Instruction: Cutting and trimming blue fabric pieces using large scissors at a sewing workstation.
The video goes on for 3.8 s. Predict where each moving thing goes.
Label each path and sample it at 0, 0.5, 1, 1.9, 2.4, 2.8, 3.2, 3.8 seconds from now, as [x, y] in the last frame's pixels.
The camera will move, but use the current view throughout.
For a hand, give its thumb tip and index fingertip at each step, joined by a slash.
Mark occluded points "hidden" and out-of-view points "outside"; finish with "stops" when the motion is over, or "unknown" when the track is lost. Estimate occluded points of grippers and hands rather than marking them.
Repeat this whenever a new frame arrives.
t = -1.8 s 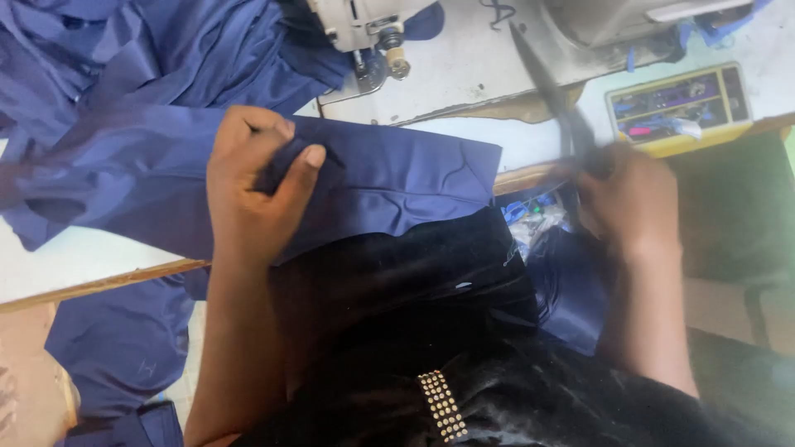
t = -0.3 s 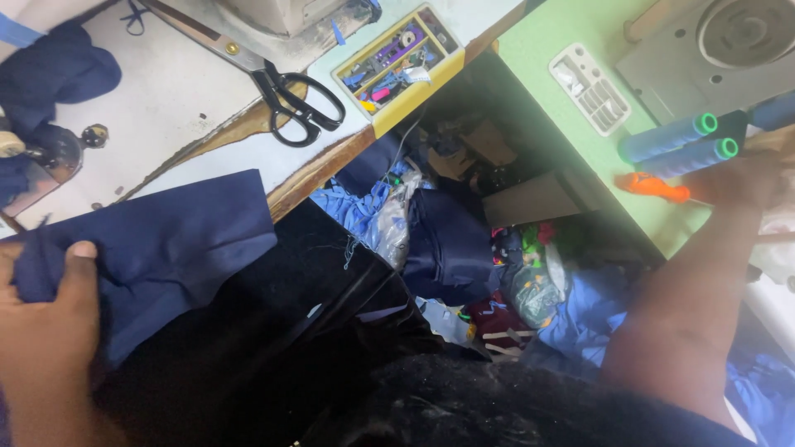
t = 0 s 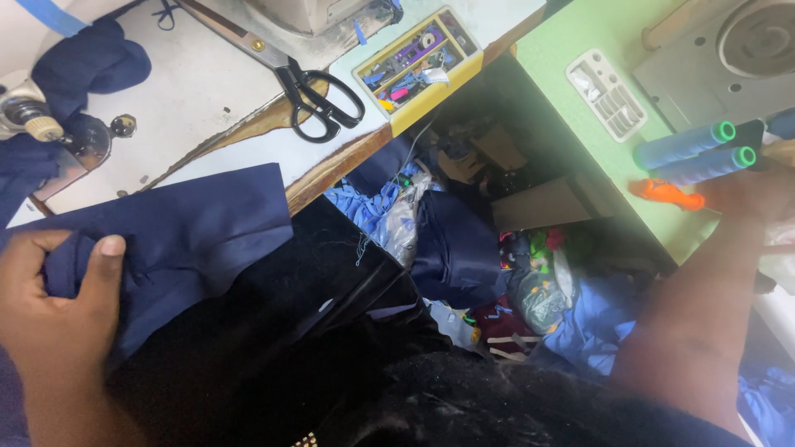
long navy fabric panel: [168, 242] outside outside outside outside outside outside outside
small rounded navy fabric piece: [72, 263] [84, 294] [95, 325] [147, 339] [155, 356] [151, 266] [154, 236] [133, 240]
right hand: [728, 147]/[740, 163] [724, 178]/[742, 177] unknown

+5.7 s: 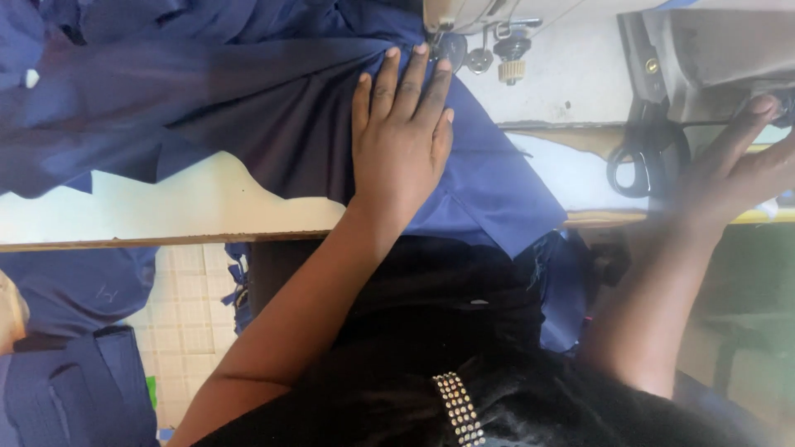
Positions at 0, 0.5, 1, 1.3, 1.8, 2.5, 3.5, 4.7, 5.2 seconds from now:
long navy fabric panel: [317, 130] [312, 119] [296, 97] [348, 158] [348, 103] [355, 73] [331, 76] [281, 74] [260, 82]
small rounded navy fabric piece: [453, 130] [453, 121] [430, 118] [406, 129] [396, 89] [402, 64] [375, 41] hidden hidden
bunch of stitched navy fabric pieces: [186, 27] [186, 27] [186, 27] [186, 27] [186, 27] [186, 27] [186, 27] [128, 68] [129, 45]
left hand: [447, 110]/[446, 67] [436, 103]/[449, 60] [414, 101]/[447, 59] [392, 95]/[443, 73] [423, 165]/[425, 164] [409, 134]/[427, 131] [424, 112]/[421, 76] [410, 44]/[413, 47] [387, 39]/[403, 36]

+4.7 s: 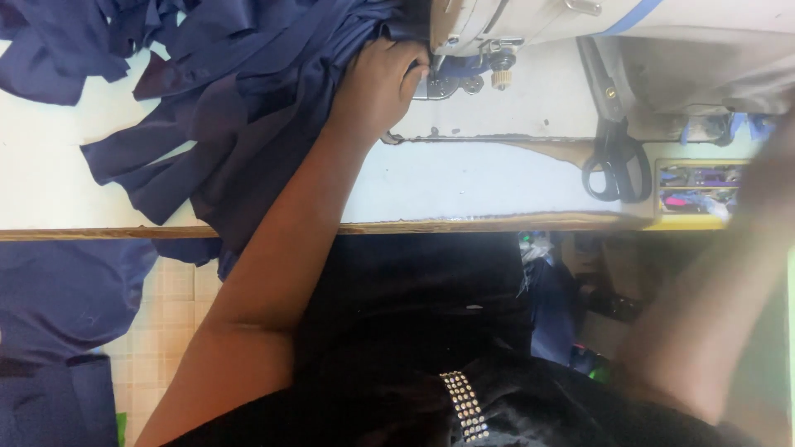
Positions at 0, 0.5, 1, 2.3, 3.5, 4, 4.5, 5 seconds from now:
large black-handled scissors: [611, 112] [611, 112] [611, 112] [416, 282] [406, 311] [363, 319] [381, 301] [371, 288]
long navy fabric panel: [311, 87] [291, 95] [200, 25] [269, 150] [225, 178] [220, 195] [212, 206] [226, 199]
small rounded navy fabric piece: hidden hidden hidden [335, 153] [265, 157] [259, 180] [252, 183] [269, 189]
bunch of stitched navy fabric pieces: [224, 50] [217, 40] outside [201, 149] stops
left hand: [420, 68]/[422, 70] [399, 65]/[413, 63] [248, 48]/[249, 37] [297, 232]/[290, 256] [298, 223]/[296, 216] [278, 251]/[276, 241] [270, 262]/[258, 253] [276, 268]/[267, 254]

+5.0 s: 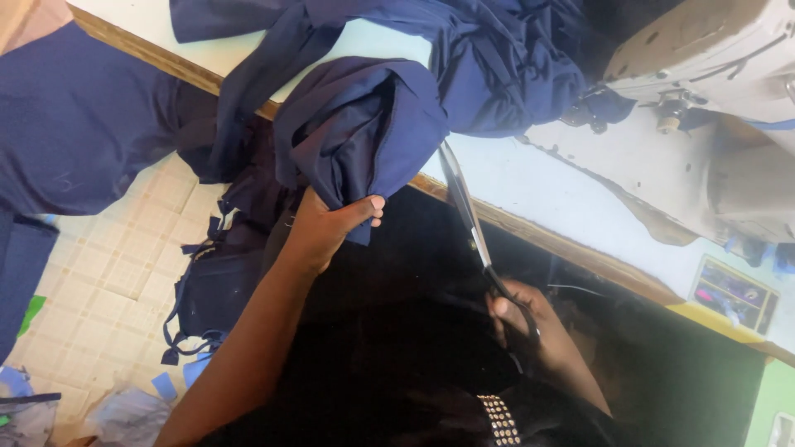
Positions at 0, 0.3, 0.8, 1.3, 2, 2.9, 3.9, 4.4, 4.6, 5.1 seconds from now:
large black-handled scissors: [481, 251] [475, 246] [467, 259] [454, 240] [442, 241] [431, 250] [456, 249] [441, 232] [429, 250] [437, 250]
long navy fabric panel: [342, 124] [339, 125] [350, 142] [382, 138] [298, 217] [290, 212] [280, 225] hidden hidden hidden
bunch of stitched navy fabric pieces: [497, 56] [497, 56] [497, 56] outside [467, 28] [448, 35] [477, 69] outside [431, 23] [467, 52]
left hand: [380, 201]/[370, 187] [381, 201]/[370, 193] [414, 235]/[412, 210] [502, 37]/[497, 75] [351, 101]/[437, 43] [423, 108]/[449, 132] [414, 114]/[454, 143] [227, 38]/[275, 6] [271, 63]/[327, 12] [332, 93]/[464, 75]
right hand: [492, 297]/[492, 317] [474, 294]/[491, 312] [479, 320]/[497, 326] [457, 310]/[493, 323] [451, 337]/[467, 335] [426, 332]/[466, 327] [449, 343]/[468, 335] [438, 330]/[460, 323] [438, 349]/[451, 330] [439, 350]/[452, 329]

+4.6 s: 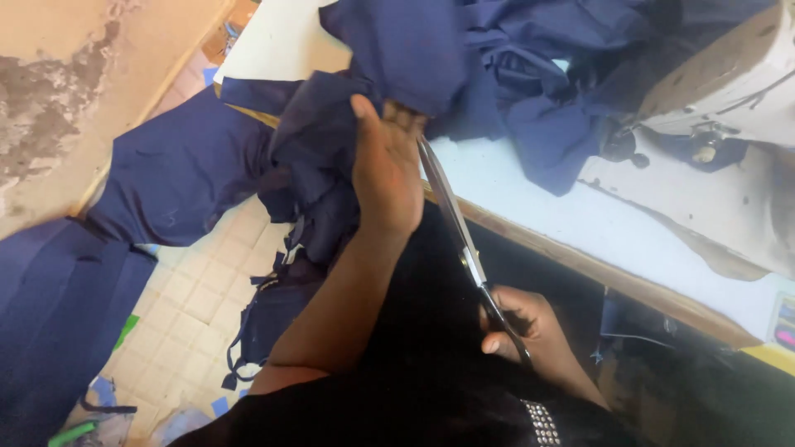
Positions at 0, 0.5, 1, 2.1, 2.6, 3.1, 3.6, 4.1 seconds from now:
large black-handled scissors: [473, 264] [480, 266] [487, 266] [467, 262] [445, 278] [478, 273] [476, 270] [485, 267]
bunch of stitched navy fabric pieces: [472, 75] [499, 85] [502, 87] [475, 88] [460, 91] [479, 93] [472, 93] [471, 96]
left hand: [354, 111]/[395, 74] [399, 126]/[499, 111] [416, 134]/[511, 106] [448, 211]/[455, 206] [370, 135]/[390, 128] [401, 136]/[503, 128] [390, 147]/[452, 193] [391, 151]/[504, 122]
right hand: [480, 344]/[494, 335] [482, 347]/[495, 335] [472, 315]/[510, 331] [467, 340]/[487, 323] [451, 350]/[493, 333] [482, 347]/[494, 341] [470, 327]/[504, 337] [484, 341]/[496, 339]

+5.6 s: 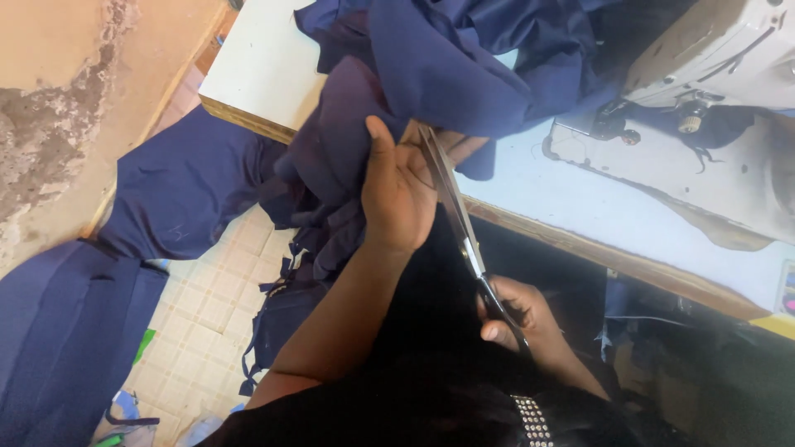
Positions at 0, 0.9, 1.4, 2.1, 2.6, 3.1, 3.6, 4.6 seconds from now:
bunch of stitched navy fabric pieces: [447, 75] [456, 74] [438, 84] [459, 55] [447, 76] [463, 87] [462, 82] [460, 102]
left hand: [371, 127]/[444, 89] [398, 140]/[494, 100] [401, 161]/[468, 139] [434, 77]/[468, 78] [358, 117]/[449, 90] [379, 130]/[491, 107] [389, 138]/[497, 100] [462, 133]/[478, 166]
right hand: [484, 330]/[491, 323] [487, 328]/[494, 324] [508, 332]/[484, 319] [463, 336]/[490, 318] [475, 332]/[485, 322] [466, 310]/[506, 322] [482, 320]/[493, 318] [459, 333]/[493, 313]

